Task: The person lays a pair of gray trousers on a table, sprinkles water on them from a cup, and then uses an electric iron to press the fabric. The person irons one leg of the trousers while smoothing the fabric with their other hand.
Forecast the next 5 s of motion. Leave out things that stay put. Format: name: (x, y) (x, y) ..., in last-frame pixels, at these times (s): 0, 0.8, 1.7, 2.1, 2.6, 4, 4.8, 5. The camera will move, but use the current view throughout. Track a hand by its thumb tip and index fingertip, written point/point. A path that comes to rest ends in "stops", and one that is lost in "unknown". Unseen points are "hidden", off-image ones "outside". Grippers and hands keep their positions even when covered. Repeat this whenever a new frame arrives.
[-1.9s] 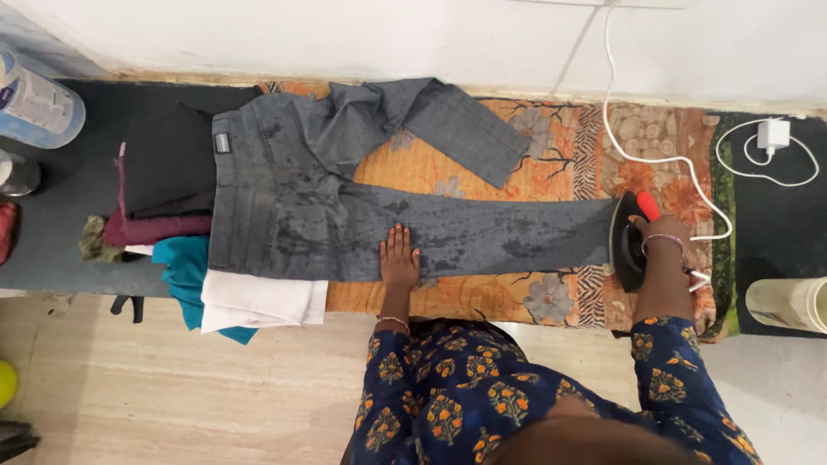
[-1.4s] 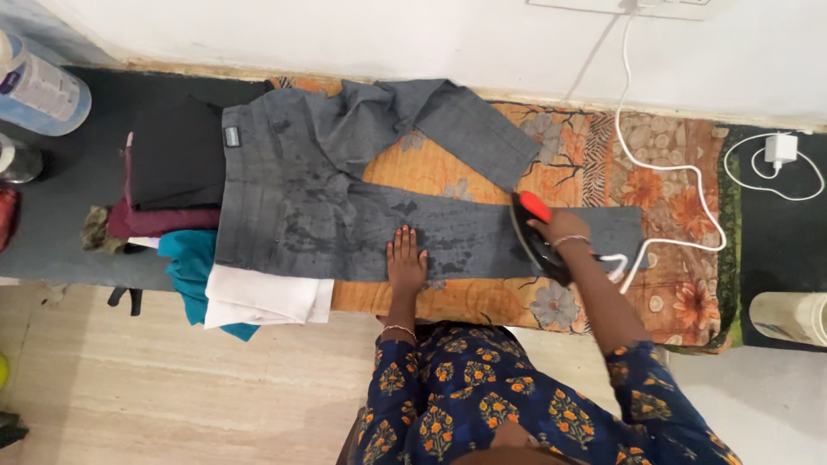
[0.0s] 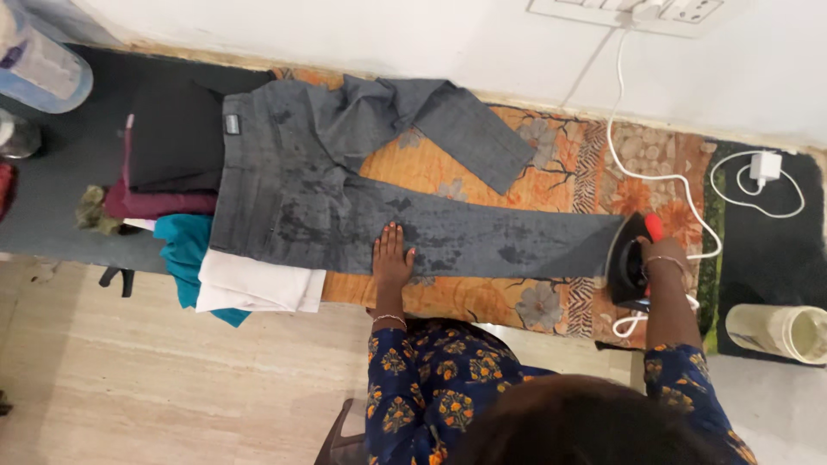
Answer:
red and black electric iron: (632, 258) (540, 242) (419, 228) (395, 236) (404, 251) (467, 249) (583, 257) (597, 255)
left hand: (414, 242)/(396, 216) (404, 252)/(386, 225) (384, 258)/(352, 232) (358, 253)/(336, 236) (346, 254)/(334, 235) (357, 255)/(338, 238) stops
right hand: (629, 230)/(658, 240) (528, 232)/(548, 219) (403, 231)/(414, 212) (381, 250)/(390, 230) (389, 268)/(398, 249) (450, 261)/(462, 243) (567, 246)/(593, 243) (583, 236)/(615, 242)

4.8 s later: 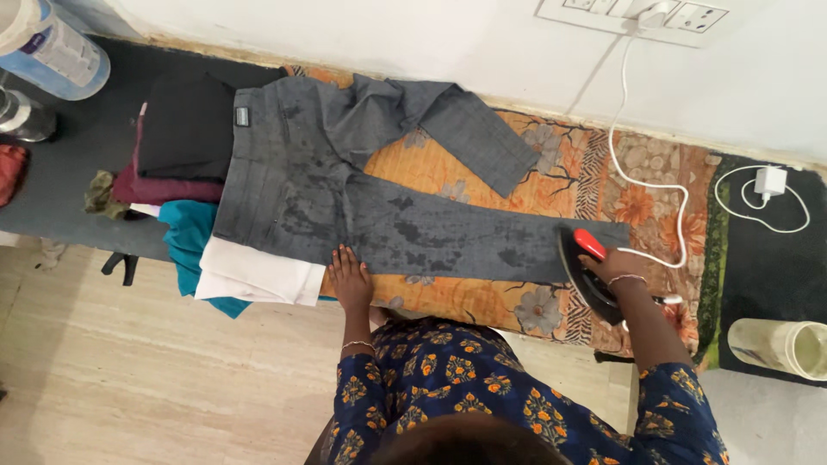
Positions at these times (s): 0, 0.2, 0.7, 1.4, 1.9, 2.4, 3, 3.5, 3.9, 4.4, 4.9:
red and black electric iron: (592, 271) (606, 269) (592, 267) (477, 247) (587, 259) (614, 265) (620, 265) (597, 271) (489, 247) (467, 244) (586, 258)
left hand: (364, 259)/(348, 241) (363, 259)/(346, 240) (371, 254)/(351, 238) (435, 236)/(427, 213) (435, 236)/(428, 214) (433, 237)/(426, 215) (434, 235)/(427, 213) (436, 236)/(427, 213) (417, 242)/(413, 217) (395, 242)/(389, 220) (395, 241)/(388, 218)
right hand: (576, 259)/(602, 257) (592, 249)/(625, 258) (581, 238)/(607, 250) (465, 228)/(481, 228) (585, 230)/(610, 243) (613, 236)/(640, 253) (618, 240)/(647, 254) (591, 251)/(615, 262) (478, 230)/(496, 236) (460, 229)/(478, 229) (587, 231)/(610, 242)

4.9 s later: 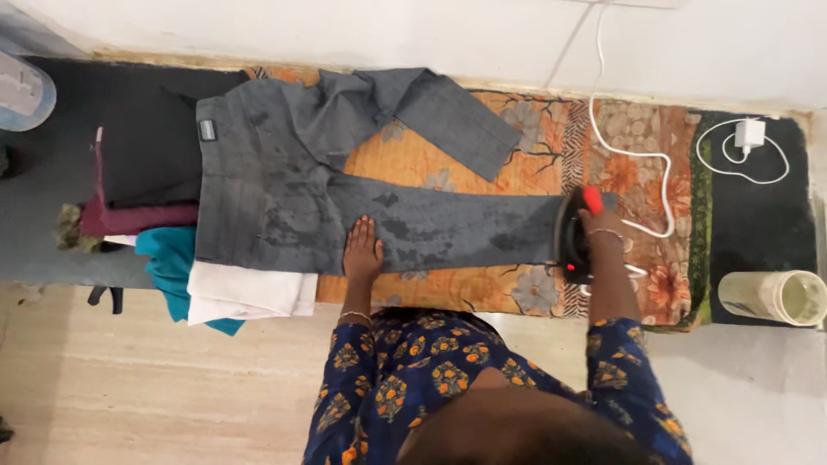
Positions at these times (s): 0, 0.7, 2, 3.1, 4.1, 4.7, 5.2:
red and black electric iron: (576, 232) (596, 234) (607, 235) (461, 235) (607, 223) (605, 238) (542, 236)
left hand: (383, 239)/(374, 216) (391, 236)/(377, 210) (441, 241)/(437, 214) (437, 220)/(432, 193) (504, 230)/(502, 202) (501, 228)/(501, 201) (478, 240)/(474, 210)
right hand: (575, 206)/(598, 214) (592, 205)/(627, 212) (609, 204)/(639, 213) (448, 214)/(468, 210) (606, 207)/(631, 217) (606, 208)/(629, 214) (529, 214)/(551, 219)

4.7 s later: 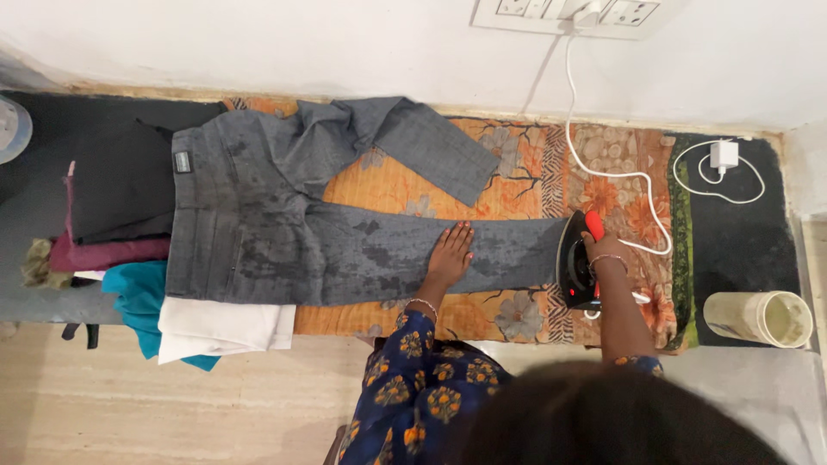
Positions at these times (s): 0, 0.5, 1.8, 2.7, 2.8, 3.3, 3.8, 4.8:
red and black electric iron: (579, 258) (504, 267) (347, 271) (340, 301) (343, 310) (353, 271) (417, 257) (727, 287)
left hand: (475, 251)/(474, 224) (452, 264)/(447, 234) (356, 293)/(337, 265) (330, 289)/(318, 265) (327, 290)/(318, 265) (328, 296)/(318, 269) (329, 296)/(320, 268) (340, 297)/(318, 279)
right hand: (578, 229)/(601, 234) (503, 236)/(525, 241) (350, 240)/(366, 231) (354, 289)/(364, 269) (359, 298)/(368, 277) (363, 262)/(374, 242) (434, 226)/(453, 216) (722, 265)/(774, 255)

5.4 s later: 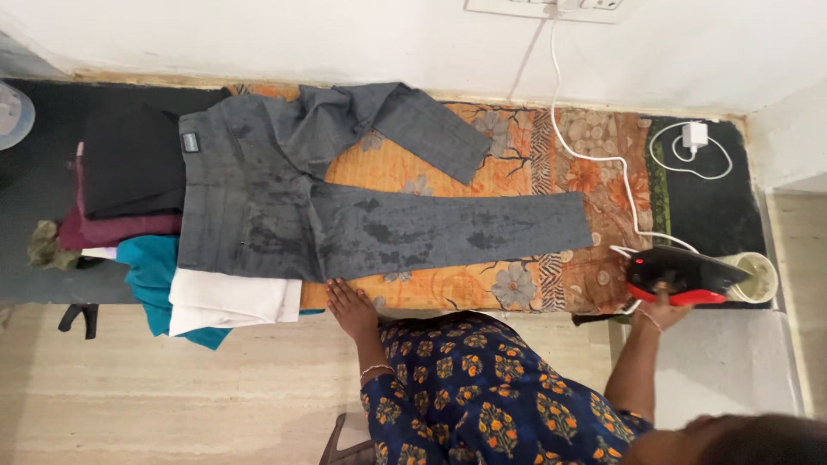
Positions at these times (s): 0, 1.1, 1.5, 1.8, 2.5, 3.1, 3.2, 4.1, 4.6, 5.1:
red and black electric iron: (682, 276) (629, 291) (620, 268) stops
gray trousers: (319, 194) (319, 194) (319, 194) (319, 194) (319, 194) (410, 163) (415, 181) stops
left hand: (357, 281)/(332, 268) (359, 284)/(332, 271) (345, 278)/(326, 267) (266, 262)/(233, 265) (220, 249)/(213, 243) (339, 246)/(321, 233) (367, 273)/(352, 254) (337, 278)/(327, 280) (335, 282)/(322, 281) (341, 276)/(327, 285)
right hand: (659, 272)/(691, 258) (630, 275)/(663, 277) (531, 271)/(534, 278) (503, 230)/(514, 232) (538, 212)/(567, 188) (682, 111)/(737, 85) (679, 140)/(726, 123) (492, 198)/(527, 194) (510, 207)/(547, 203) (471, 220)/(499, 198)

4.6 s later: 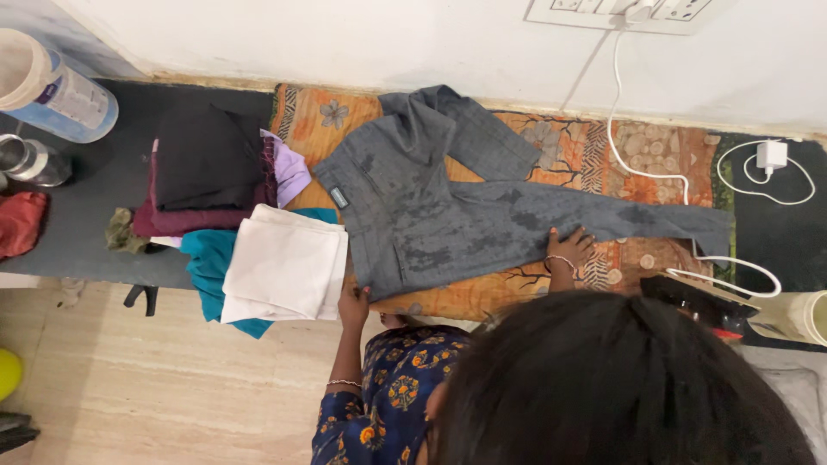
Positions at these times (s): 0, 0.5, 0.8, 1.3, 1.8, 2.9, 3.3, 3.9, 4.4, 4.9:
red and black electric iron: (695, 305) (695, 305) (695, 305) (695, 305) (695, 305) (546, 244) (464, 249) (419, 264) (380, 268) (363, 275)
left hand: (370, 281)/(357, 278) (375, 275)/(361, 282) (388, 267)/(371, 253) (425, 267)/(402, 239) (428, 266)/(405, 240) (383, 296)/(358, 292) (371, 293)/(364, 298) (364, 290)/(360, 294) (355, 294)/(355, 294) (347, 300)/(352, 298)
right hand: (550, 219)/(590, 218) (509, 230)/(540, 209) (471, 239)/(490, 214) (490, 235)/(506, 213) (696, 325)/(764, 381) (576, 273)/(567, 248) (479, 269)/(476, 250) (442, 289)/(442, 269) (405, 291)/(414, 273) (383, 295)/(392, 277)

